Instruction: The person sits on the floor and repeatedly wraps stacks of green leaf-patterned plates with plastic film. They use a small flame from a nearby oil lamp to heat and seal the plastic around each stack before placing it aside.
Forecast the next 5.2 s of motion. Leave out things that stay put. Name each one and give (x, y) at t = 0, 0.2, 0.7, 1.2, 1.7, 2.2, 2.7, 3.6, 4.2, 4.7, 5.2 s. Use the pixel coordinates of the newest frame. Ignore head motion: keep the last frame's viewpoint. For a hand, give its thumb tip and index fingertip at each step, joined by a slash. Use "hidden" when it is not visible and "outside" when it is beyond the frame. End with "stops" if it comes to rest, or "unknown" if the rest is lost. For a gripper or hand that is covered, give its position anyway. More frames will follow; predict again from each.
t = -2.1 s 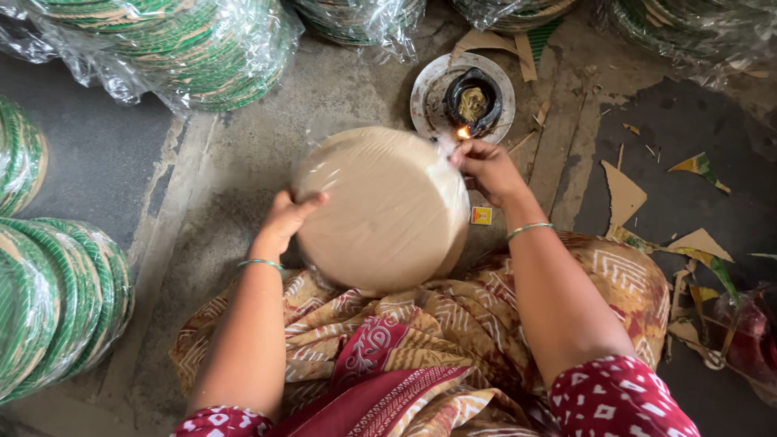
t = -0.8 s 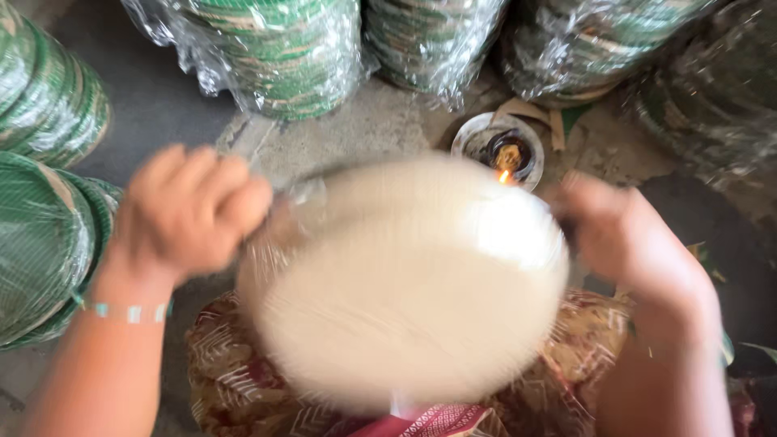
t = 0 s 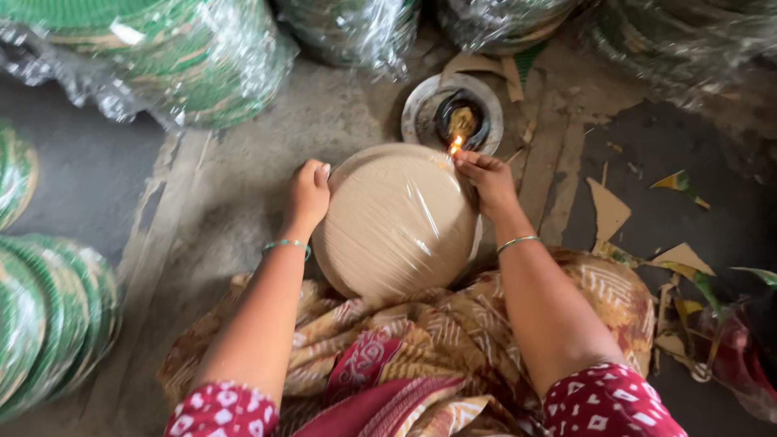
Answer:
plastic-wrapped stack of green plates: (396, 222) (398, 228) (373, 232) (406, 225) (391, 216) (283, 214) outside outside stops
plastic-wrapped stack of green plates: (91, 17) (91, 17) (91, 17) (91, 17) (91, 17) (91, 17) (91, 17) (91, 17) (45, 32) (262, 182) (321, 191)
left hand: (323, 170)/(320, 173) (330, 173)/(326, 176) (329, 156)/(331, 154) (326, 155)/(323, 163) (343, 205)/(319, 181) (191, 315)/(175, 320) outside (40, 20)/outside outside (94, 184)/(100, 181) (271, 256)/(219, 224)
right hand: (459, 166)/(458, 160) (462, 169)/(475, 167) (421, 202)/(417, 180) (453, 154)/(453, 158) (462, 164)/(463, 164) (327, 188)/(317, 195) outside/(4, 284) (344, 167)/(341, 165) (335, 152)/(343, 114) (417, 150)/(413, 161) (388, 215)/(419, 193)

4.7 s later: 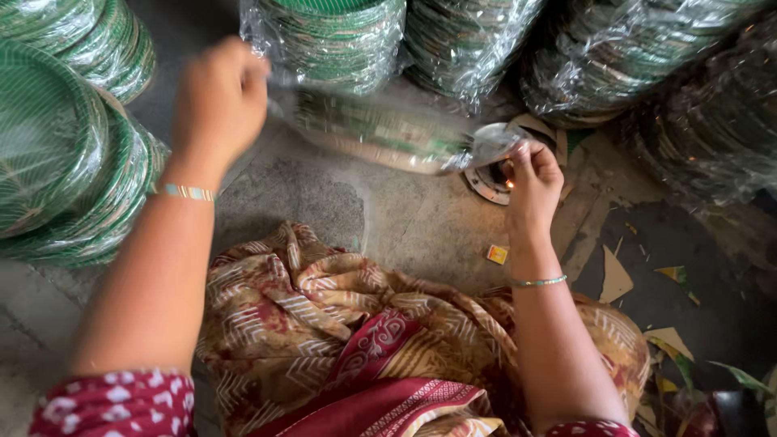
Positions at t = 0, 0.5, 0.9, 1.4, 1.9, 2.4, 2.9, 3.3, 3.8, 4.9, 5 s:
plastic-wrapped stack of green plates: (379, 130) (394, 164) (401, 155) (430, 194) (449, 107) (443, 206) (437, 202) (457, 218) (455, 219) (406, 151) (402, 154)
left hand: (254, 77)/(259, 76) (329, 208)/(288, 165) (339, 193)/(330, 208) (325, 168)/(318, 164) (366, 77)/(370, 72) (418, 127)/(416, 125) (411, 112)/(413, 114) (458, 143)/(455, 141) (387, 164)/(388, 179) (390, 217)/(385, 162) (358, 205)/(349, 140)
right hand: (520, 147)/(513, 156) (451, 204)/(481, 195) (446, 216)/(441, 220) (571, 214)/(553, 189) (527, 155)/(518, 154) (525, 182)/(527, 180) (517, 190)/(527, 178) (472, 172)/(474, 160) (535, 177)/(528, 178) (478, 184)/(480, 166) (453, 207)/(468, 188)

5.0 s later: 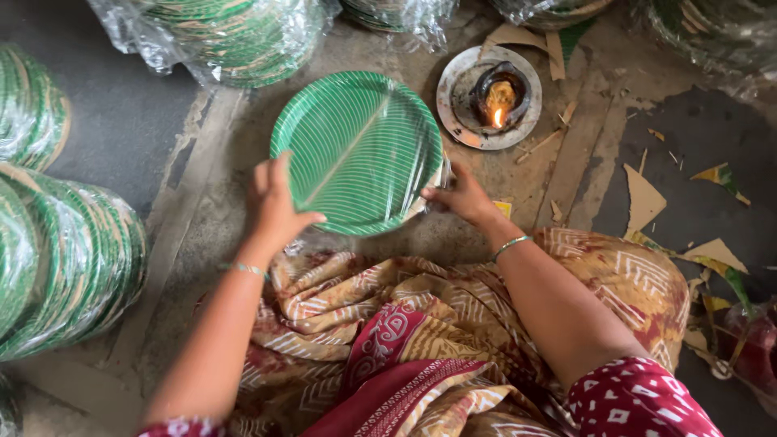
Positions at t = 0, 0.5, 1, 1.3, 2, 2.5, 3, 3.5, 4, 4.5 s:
plastic-wrapped stack of green plates: (356, 153) (362, 157) (378, 26) (388, 214) (419, 197) (415, 217) (434, 207) (387, 186) outside outside
left hand: (324, 220)/(290, 160) (296, 224)/(291, 225) (248, 104)/(246, 85) (304, 140)/(305, 134) (334, 135)/(337, 138) (417, 144)/(410, 146) (362, 189)/(337, 183) (354, 219)/(309, 158) outside outside
right hand: (426, 192)/(441, 165) (459, 206)/(466, 210) (472, 138)/(463, 142) (476, 146)/(475, 147) (490, 148)/(499, 140) (432, 171)/(429, 157) (497, 136)/(490, 143) (491, 159)/(463, 141) (72, 198)/(70, 143) (166, 220)/(153, 209)

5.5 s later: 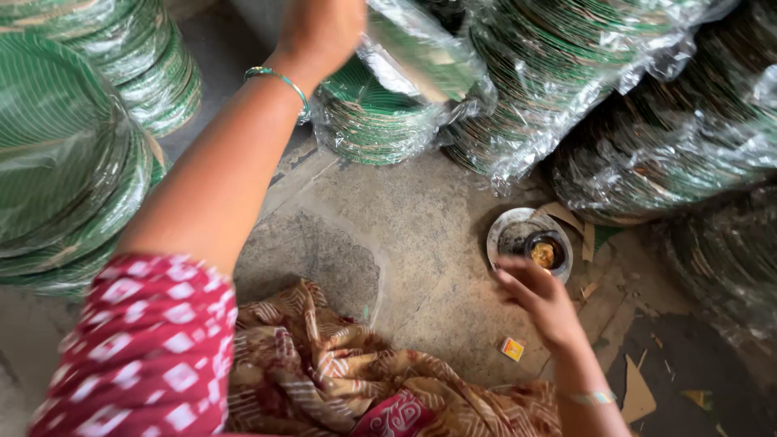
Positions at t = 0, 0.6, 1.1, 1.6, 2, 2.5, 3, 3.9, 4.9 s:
plastic-wrapped stack of green plates: hidden (405, 200) (410, 212) (410, 224) (432, 250) (487, 143) (443, 216) (429, 288) (458, 298)
right hand: (503, 277)/(498, 262) (520, 232)/(520, 231) (456, 280)/(482, 267) (448, 296)/(442, 298) (524, 310)/(520, 285) (515, 257)/(511, 249) (507, 257)/(502, 253) (504, 275)/(514, 269) (535, 272)/(528, 273)

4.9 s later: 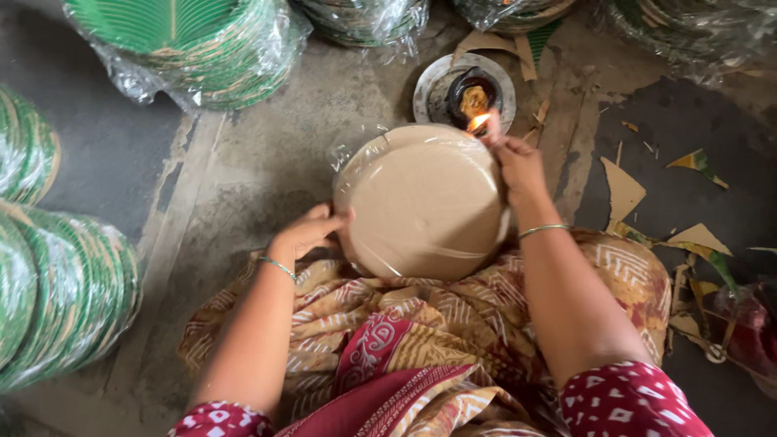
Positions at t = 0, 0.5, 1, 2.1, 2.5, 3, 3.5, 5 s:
plastic-wrapped stack of green plates: (421, 202) (398, 201) (336, 167) (399, 58) (376, 210) (410, 188) (392, 205) (347, 222)
left hand: (345, 199)/(347, 201) (340, 201)/(315, 194) (332, 247)/(305, 208) (208, 128)/(212, 123) (286, 133)/(285, 136) (342, 130)/(338, 135) (309, 131)/(311, 132) (319, 255)/(271, 203)
right hand: (487, 134)/(482, 138) (466, 143)/(465, 146) (444, 159)/(440, 131) (468, 107)/(463, 107) (460, 134)/(456, 134) (485, 136)/(499, 132) (448, 168)/(455, 147) (412, 168)/(394, 166)

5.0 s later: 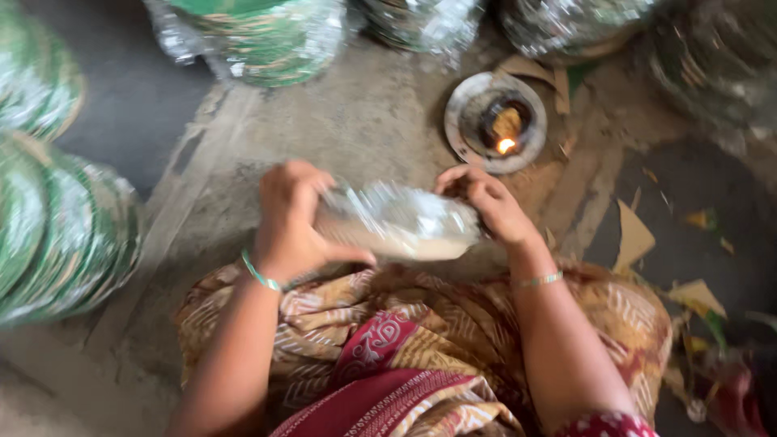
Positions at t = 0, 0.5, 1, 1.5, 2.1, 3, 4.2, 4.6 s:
plastic-wrapped stack of green plates: (398, 222) outside outside outside stops
plastic-wrapped stack of green plates: (231, 5) (231, 5) (231, 5) (231, 5) (231, 5) (231, 5) hidden (294, 253)
left hand: (363, 247)/(334, 187) outside outside outside outside outside unknown
right hand: (467, 185)/(446, 179) (31, 135)/(50, 88) (156, 195)/(151, 181) (391, 190)/(383, 187) (428, 207)/(419, 204) (438, 215)/(430, 211) (409, 209)/(409, 188) (459, 127)/(445, 116)

